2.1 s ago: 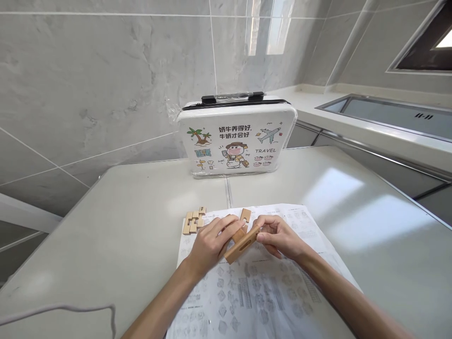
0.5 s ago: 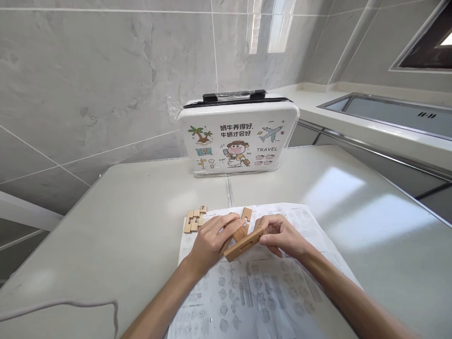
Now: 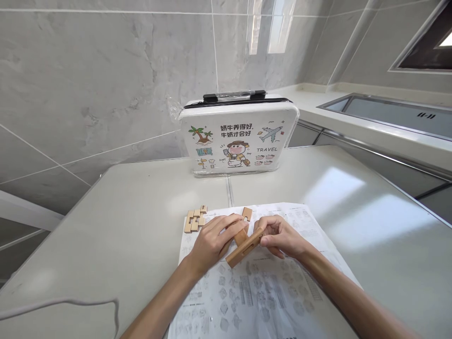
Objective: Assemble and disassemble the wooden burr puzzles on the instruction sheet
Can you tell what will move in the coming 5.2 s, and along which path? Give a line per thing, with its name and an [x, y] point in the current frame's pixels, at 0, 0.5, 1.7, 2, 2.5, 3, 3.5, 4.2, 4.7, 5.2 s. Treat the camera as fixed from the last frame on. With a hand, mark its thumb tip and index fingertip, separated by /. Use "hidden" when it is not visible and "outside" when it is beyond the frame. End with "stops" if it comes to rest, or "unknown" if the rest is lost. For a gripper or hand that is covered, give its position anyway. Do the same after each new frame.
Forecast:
brown wooden slat with closed slot: [245, 248] [264, 238] [254, 225] [253, 227] [246, 229] [227, 224] [225, 221] stops
brown wooden slat with C-notch: [239, 236] [235, 227] [234, 227] [234, 227] [231, 234] [218, 232] [205, 229] stops
brown wooden slat with C-notch: [246, 217] [246, 217] [246, 217] [246, 217] [241, 230] [225, 228] [215, 226] stops
left hand: [237, 233]/[248, 226] [232, 226]/[241, 221] [233, 222]/[233, 216] [232, 220]/[232, 213] [252, 243]/[250, 217] [231, 228]/[238, 220] [243, 251]/[239, 269] stops
right hand: [260, 241]/[259, 240] [265, 222]/[265, 225] [256, 213]/[252, 210] [253, 213]/[248, 212] [250, 216]/[244, 214] [249, 229]/[236, 219] [251, 223]/[241, 222] [250, 223]/[243, 227] [252, 227]/[249, 233] [253, 228]/[250, 235]

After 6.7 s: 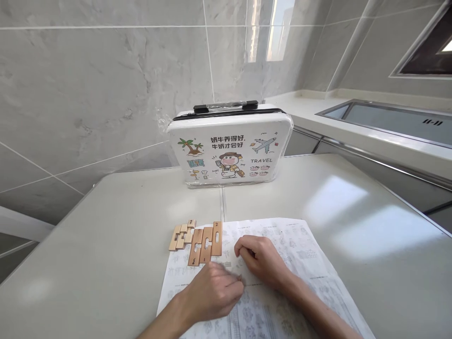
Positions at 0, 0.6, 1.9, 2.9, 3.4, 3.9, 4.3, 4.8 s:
pale notched wooden block: [175, 238] [175, 238] [182, 238] [203, 264] [219, 273] [224, 252] [228, 251] [232, 255]
pale notched wooden block: [182, 236] [182, 236] [189, 235] [210, 265] [225, 272] [236, 255] [247, 243] [248, 236]
pale notched wooden block: [190, 232] [190, 232] [192, 227] [214, 261] [234, 273] [246, 257] [257, 248] [257, 254]
left hand: [235, 280]/[228, 301] [237, 276]/[227, 300] [200, 239]/[198, 223] [224, 271]/[220, 249] [244, 290]/[238, 249] [241, 275]/[231, 233] [243, 280]/[231, 233] [244, 271]/[237, 241]
right hand: [245, 249]/[239, 260] [245, 250]/[238, 261] [246, 253]/[238, 264] [229, 266]/[218, 246] [229, 264]/[220, 269] [240, 238]/[227, 255] [253, 222]/[239, 236] [250, 230]/[244, 246]

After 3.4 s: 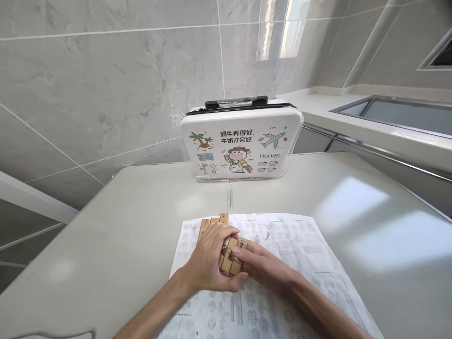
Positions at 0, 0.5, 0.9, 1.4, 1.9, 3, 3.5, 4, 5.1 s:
pale notched wooden block: [224, 256] [229, 238] [233, 237] [237, 242] [227, 250] [231, 228] [238, 237] [241, 235] [240, 239]
pale notched wooden block: [230, 256] [241, 241] [251, 232] [253, 225] [244, 234] [244, 237] [253, 218] [251, 218] [240, 231]
pale notched wooden block: [238, 257] [249, 243] [261, 236] [260, 241] hidden [255, 231] [267, 222] [264, 223] [262, 231]
left hand: [246, 273]/[242, 235] [244, 258]/[236, 221] [246, 262]/[236, 222] [247, 255]/[241, 229] [251, 257]/[241, 247] [226, 230]/[233, 239] [240, 240]/[248, 245] [247, 247]/[242, 220] [245, 251]/[245, 224]
right hand: [233, 247]/[225, 252] [244, 224]/[231, 240] [258, 212]/[244, 224] [255, 218]/[248, 234] [244, 233]/[241, 235] [244, 231]/[244, 248] [255, 215]/[246, 222] [256, 221]/[254, 233] [250, 229]/[249, 225]

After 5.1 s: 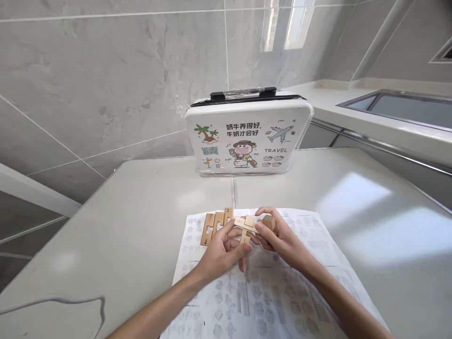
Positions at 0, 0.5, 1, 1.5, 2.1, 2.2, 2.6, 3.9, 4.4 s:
pale notched wooden block: [246, 233] [249, 237] [248, 237] [242, 229] [234, 222] [234, 222] [242, 231] [244, 244] [242, 233]
pale notched wooden block: [246, 224] [248, 230] [248, 229] [241, 222] [230, 214] [231, 214] [240, 224] [243, 234] [242, 226]
pale notched wooden block: [268, 224] [269, 223] [269, 226] [269, 220] [249, 219] [248, 219] [254, 233] [250, 239] [245, 229]
left hand: [253, 244]/[251, 218] [260, 261]/[248, 222] [260, 259]/[247, 224] [254, 244]/[238, 217] [245, 235]/[228, 206] [245, 235]/[229, 206] [250, 245]/[241, 215] [251, 249]/[253, 229] [255, 253]/[243, 218]
right hand: [257, 222]/[255, 219] [257, 221]/[254, 225] [265, 213]/[256, 221] [269, 207]/[259, 214] [254, 219]/[251, 233] [254, 218]/[253, 235] [251, 222]/[270, 251] [246, 233]/[269, 260] [251, 228]/[248, 229]

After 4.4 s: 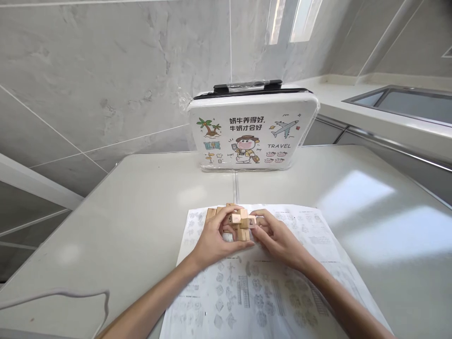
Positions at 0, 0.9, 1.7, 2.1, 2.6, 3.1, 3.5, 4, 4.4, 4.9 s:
brown wooden slat with closed slot: [230, 211] [230, 217] [232, 218] [239, 225] [239, 224] [239, 224] [241, 225] [261, 207] [257, 213] [257, 217]
brown wooden slat with C-notch: [210, 214] hidden hidden [221, 225] [217, 224] [212, 211] [213, 205] [242, 217] [240, 220] [241, 225]
brown wooden slat with C-notch: [220, 210] [222, 222] [224, 221] [230, 225] [229, 216] stops
pale notched wooden block: [243, 227] [272, 197] [304, 201] [309, 200] stops
pale notched wooden block: [244, 220] [272, 196] [305, 199] [310, 200] stops
pale notched wooden block: [246, 223] [274, 199] [304, 201] [308, 202] stops
left hand: [256, 247]/[245, 212] [240, 224]/[237, 207] [237, 225]/[236, 207] [243, 243]/[239, 209] [220, 251]/[222, 212] [214, 216]/[205, 213] [212, 206]/[211, 209] [235, 214]/[240, 228] [235, 218]/[239, 232] [237, 222]/[239, 238]
right hand: [252, 222]/[249, 224] [280, 200]/[280, 219] [302, 202]/[303, 209] [308, 202]/[308, 208] [287, 199]/[289, 212] [242, 244]/[239, 211] [241, 240]/[239, 215] [272, 214]/[258, 200] [263, 226]/[252, 200] [261, 237]/[252, 204]

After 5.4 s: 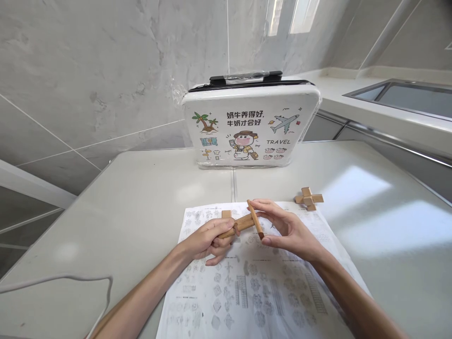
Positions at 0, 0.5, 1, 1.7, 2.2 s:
left hand: [235, 222]/[236, 239] [235, 223]/[231, 239] [235, 223]/[235, 237] [235, 226]/[233, 239] [235, 225]/[227, 241]

